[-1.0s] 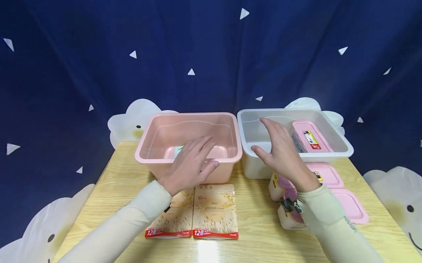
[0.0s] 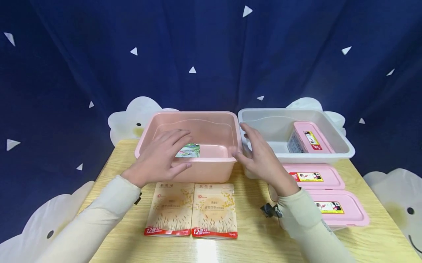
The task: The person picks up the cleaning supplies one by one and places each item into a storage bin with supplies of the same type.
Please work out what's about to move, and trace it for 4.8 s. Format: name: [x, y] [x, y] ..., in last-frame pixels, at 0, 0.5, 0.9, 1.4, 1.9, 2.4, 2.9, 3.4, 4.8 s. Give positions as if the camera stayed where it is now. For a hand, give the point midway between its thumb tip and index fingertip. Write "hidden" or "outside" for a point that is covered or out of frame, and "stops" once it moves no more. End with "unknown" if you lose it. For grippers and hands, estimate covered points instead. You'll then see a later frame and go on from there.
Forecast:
left hand: [194, 149] [176, 146] [160, 143] [147, 145] [143, 149] [143, 148] stops
right hand: [238, 138] [224, 146] [218, 148] [203, 154] [196, 159] [191, 163] [191, 165] [188, 169] [199, 184]

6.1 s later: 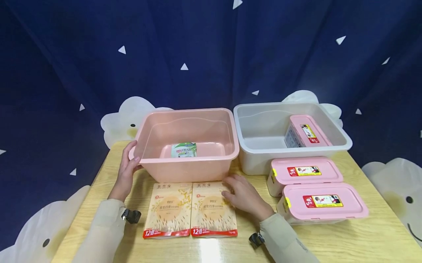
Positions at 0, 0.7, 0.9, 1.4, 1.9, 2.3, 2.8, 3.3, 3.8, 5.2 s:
right hand: [224, 187] [226, 185] [227, 186] [230, 185] [230, 186] [227, 181] [226, 179] stops

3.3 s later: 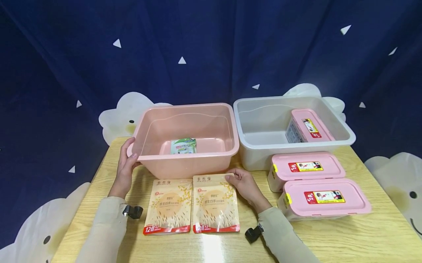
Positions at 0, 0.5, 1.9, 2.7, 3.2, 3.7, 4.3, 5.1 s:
right hand: [227, 175] [227, 175] [225, 175] [222, 177] stops

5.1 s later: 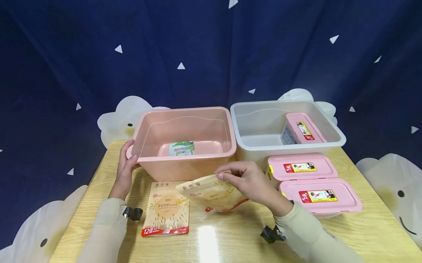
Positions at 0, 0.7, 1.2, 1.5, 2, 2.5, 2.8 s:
beige pouch with red bottom stripe: [214, 194] [214, 194] [214, 194] [214, 194] [214, 194] [214, 194] [208, 127]
right hand: [218, 176] [219, 172] [227, 160] [228, 150] [225, 132] [217, 112] [213, 100]

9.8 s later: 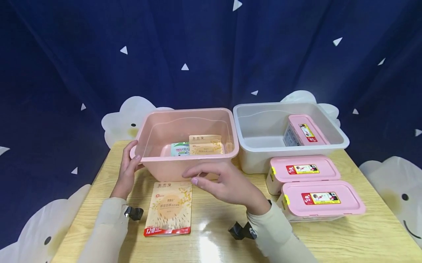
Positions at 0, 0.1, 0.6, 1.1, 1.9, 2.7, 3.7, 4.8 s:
right hand: [191, 178] [190, 183] [196, 201] [198, 199] [187, 199] [190, 204] [189, 199] [193, 190]

